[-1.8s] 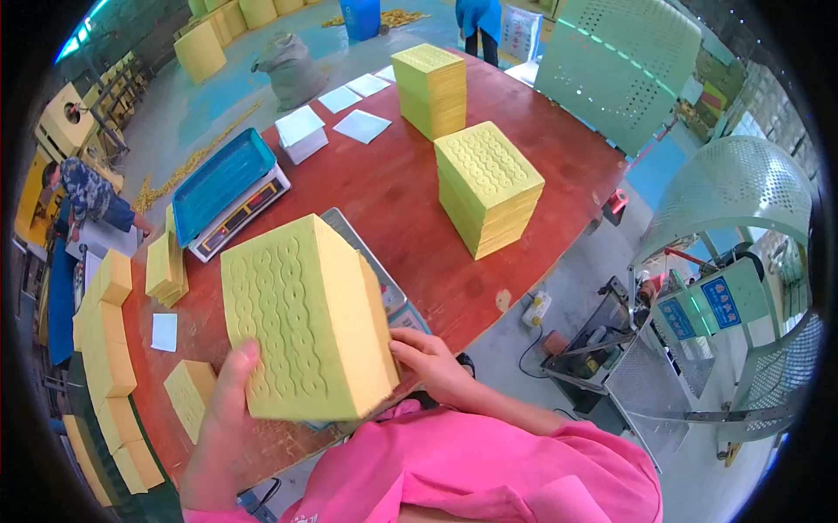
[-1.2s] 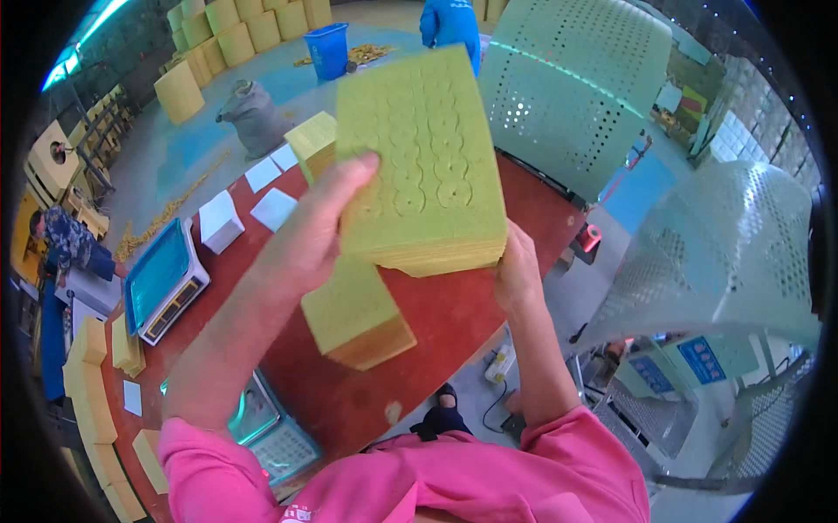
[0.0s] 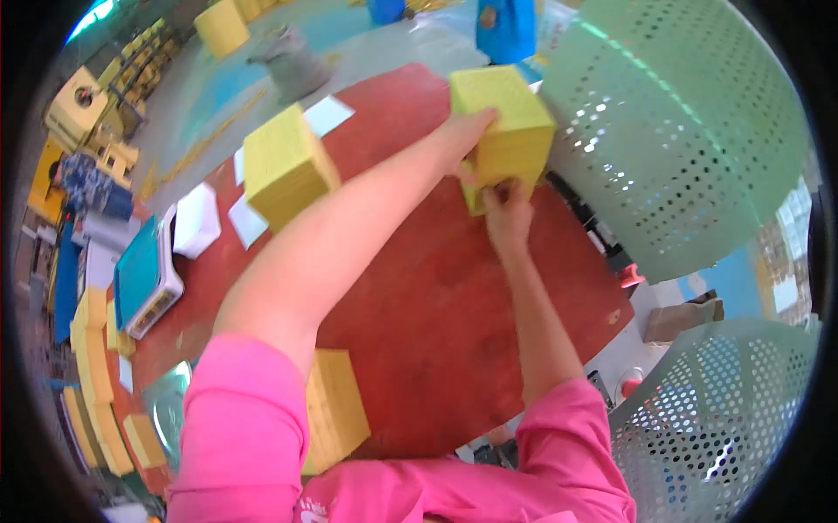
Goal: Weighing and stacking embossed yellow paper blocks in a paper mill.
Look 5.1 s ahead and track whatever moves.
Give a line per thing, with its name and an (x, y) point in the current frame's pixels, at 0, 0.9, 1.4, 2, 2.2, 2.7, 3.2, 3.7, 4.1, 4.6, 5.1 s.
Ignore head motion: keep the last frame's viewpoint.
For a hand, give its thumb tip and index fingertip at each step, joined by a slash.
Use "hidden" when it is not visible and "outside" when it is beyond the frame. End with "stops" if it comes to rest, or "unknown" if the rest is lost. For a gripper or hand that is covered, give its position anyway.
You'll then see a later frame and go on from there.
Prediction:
embossed yellow paper block: (334, 408) (320, 388) (323, 477) (282, 478) (165, 463) (159, 398) (151, 420) stops
left hand: (500, 109)/(493, 122) (243, 387)/(257, 353) (284, 498)/(307, 476) (237, 485)/(267, 472) (141, 483)/(158, 464) (121, 425)/(141, 399) (115, 311)/(97, 299) (142, 315)/(127, 300) (133, 317)/(129, 305) (131, 331)/(125, 309) (131, 329)/(123, 311)
right hand: (488, 184)/(499, 182) (380, 332)/(360, 338) (400, 473)/(394, 456) (359, 494)/(351, 476) (232, 456)/(228, 439) (212, 402)/(223, 376) (193, 486)/(187, 482) (172, 459)/(166, 454) stops

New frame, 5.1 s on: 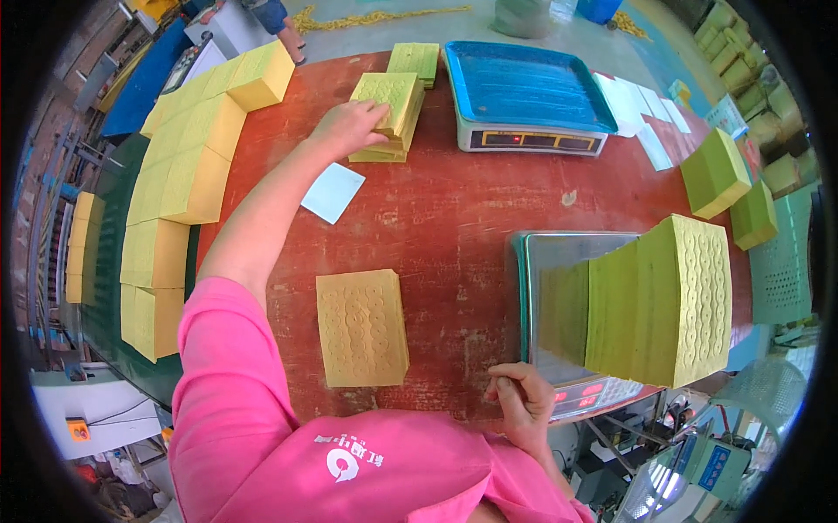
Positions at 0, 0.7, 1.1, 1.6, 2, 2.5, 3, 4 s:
thin bundle of embossed yellow paper: (384, 103) (382, 292) (438, 446) (440, 415) (425, 441) (461, 453) (732, 313) (695, 265)
left hand: (382, 139)/(385, 108) (283, 341)/(286, 309) (369, 454)/(376, 428) (401, 424)/(395, 403) (374, 441)/(401, 421) (417, 467)/(425, 427) (718, 268)/(686, 249) (657, 222)/(645, 209)
right hand: (500, 381)/(492, 374) (482, 438)/(461, 406) (504, 467)/(482, 432) (475, 420)/(475, 405) (476, 448)/(470, 447) (546, 463)/(549, 435) (762, 312)/(758, 264) (717, 274)/(716, 242)

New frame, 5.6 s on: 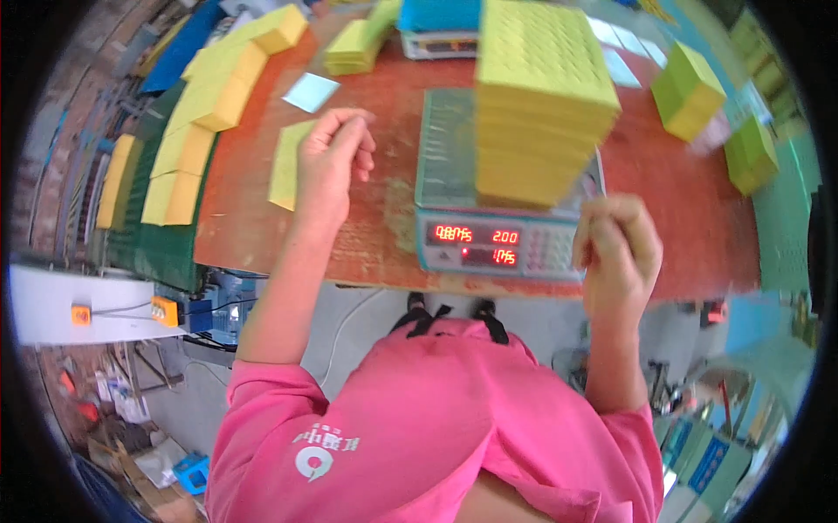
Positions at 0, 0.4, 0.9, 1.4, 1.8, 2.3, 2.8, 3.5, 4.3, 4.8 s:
thin bundle of embossed yellow paper: (351, 41) (351, 41) (351, 41) (348, 31) (305, 97) (378, 199) (527, 26) (547, 51) stops
left hand: (357, 124)/(366, 123) (314, 82)/(316, 85) (359, 60)/(362, 52) (345, 49)/(348, 44) (265, 89)/(271, 77) (294, 190)/(317, 177) outside outside/(499, 0) (498, 6)/outside (487, 37)/(485, 26)
right hand: (594, 225)/(582, 217) (345, 247)/(338, 249) (355, 204)/(347, 204) (350, 197)/(342, 196) (416, 144)/(362, 148) (432, 221)/(434, 191) (630, 65)/(616, 36) (615, 73)/(609, 56) (616, 91)/(614, 79) (617, 108)/(615, 81)

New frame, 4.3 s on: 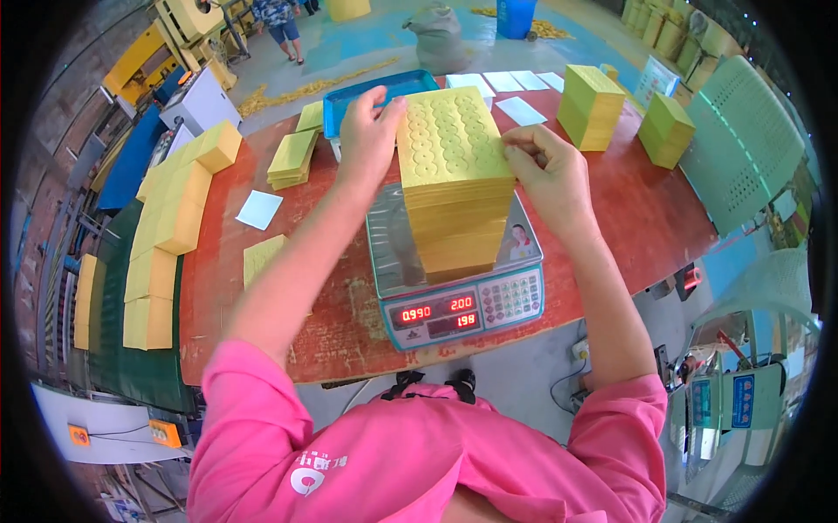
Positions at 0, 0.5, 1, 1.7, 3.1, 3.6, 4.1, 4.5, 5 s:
few embossed yellow paper sheets: hidden hidden hidden hidden (448, 126) (480, 230) (320, 275) (290, 177) (309, 152)
left hand: (406, 106)/(394, 99) (401, 147)/(399, 130) (360, 178)/(377, 163) (366, 172)/(380, 159) (426, 167)/(428, 160) (451, 292)/(462, 285) (299, 285)/(304, 267) (270, 181)/(274, 174) (296, 149)/(287, 138)
right hand: (514, 153)/(511, 141) (516, 168)/(512, 143) (544, 188)/(533, 159) (544, 200)/(532, 172) (548, 203)/(538, 181) (550, 250)/(521, 222) (374, 307)/(363, 273) (311, 276)/(315, 254) (280, 215)/(285, 193)

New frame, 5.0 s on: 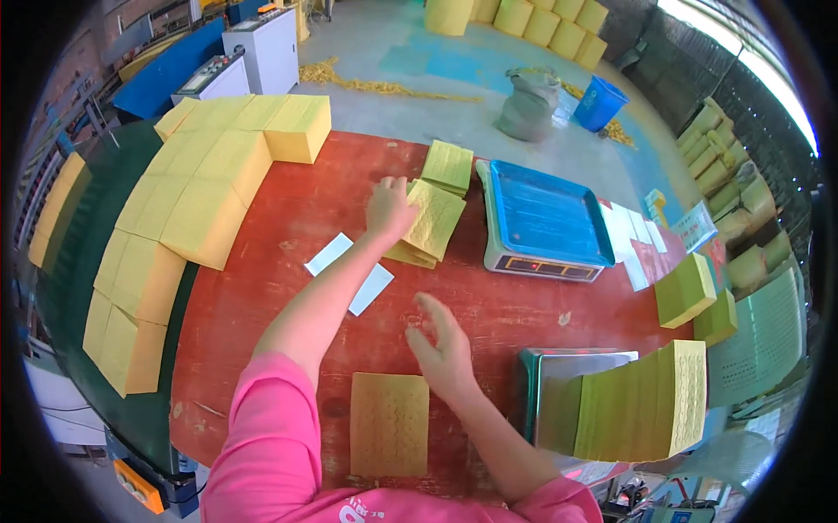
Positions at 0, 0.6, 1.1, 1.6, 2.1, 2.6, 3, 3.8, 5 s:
embossed yellow paper block: (642, 403) (642, 403) (642, 403) (642, 403) (608, 405) (598, 411) (666, 429) (650, 412) (667, 394)
left hand: (413, 203)/(405, 180) (574, 372)/(590, 345) (653, 449)/(661, 431) (666, 403)/(655, 377) (657, 402)/(630, 386) (628, 405)/(604, 393) (654, 436)/(648, 421) (640, 402)/(635, 397) (678, 395)/(689, 378)
right hand: (411, 334)/(421, 298) (507, 507)/(496, 494) (672, 496)/(669, 498) (662, 432)/(654, 429) (639, 391)/(627, 372) (596, 458)/(579, 453) (689, 441)/(678, 434) (678, 409)/(668, 406) (672, 392)/(663, 386)

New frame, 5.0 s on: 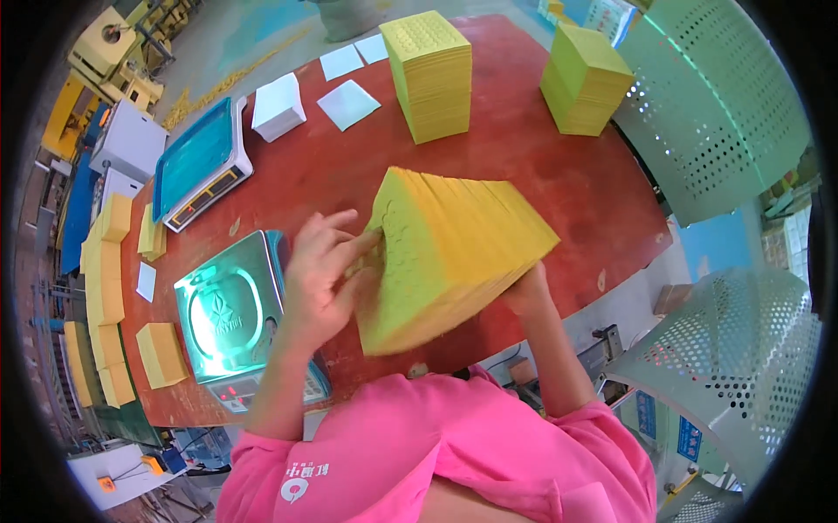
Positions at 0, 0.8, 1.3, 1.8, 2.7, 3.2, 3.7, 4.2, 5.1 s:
embossed yellow paper block: (448, 255) (513, 214) (510, 227) (505, 229) (498, 237) (504, 238) (502, 233) (508, 231) (523, 230)
left hand: (366, 273)/(373, 235) (496, 200)/(488, 173) (496, 161)/(495, 177) (512, 178)/(502, 191) (480, 311)/(480, 281) (495, 316)/(490, 274) (477, 289)/(476, 260) (481, 245)/(487, 230) (496, 219)/(510, 179)
right hand: (518, 239)/(497, 232) (571, 219)/(556, 212) (630, 214)/(589, 193) (605, 234)/(589, 214) (552, 200)/(545, 163) (570, 198)/(564, 162) (574, 200)/(567, 165) (555, 200)/(548, 165) (591, 200)/(578, 168)

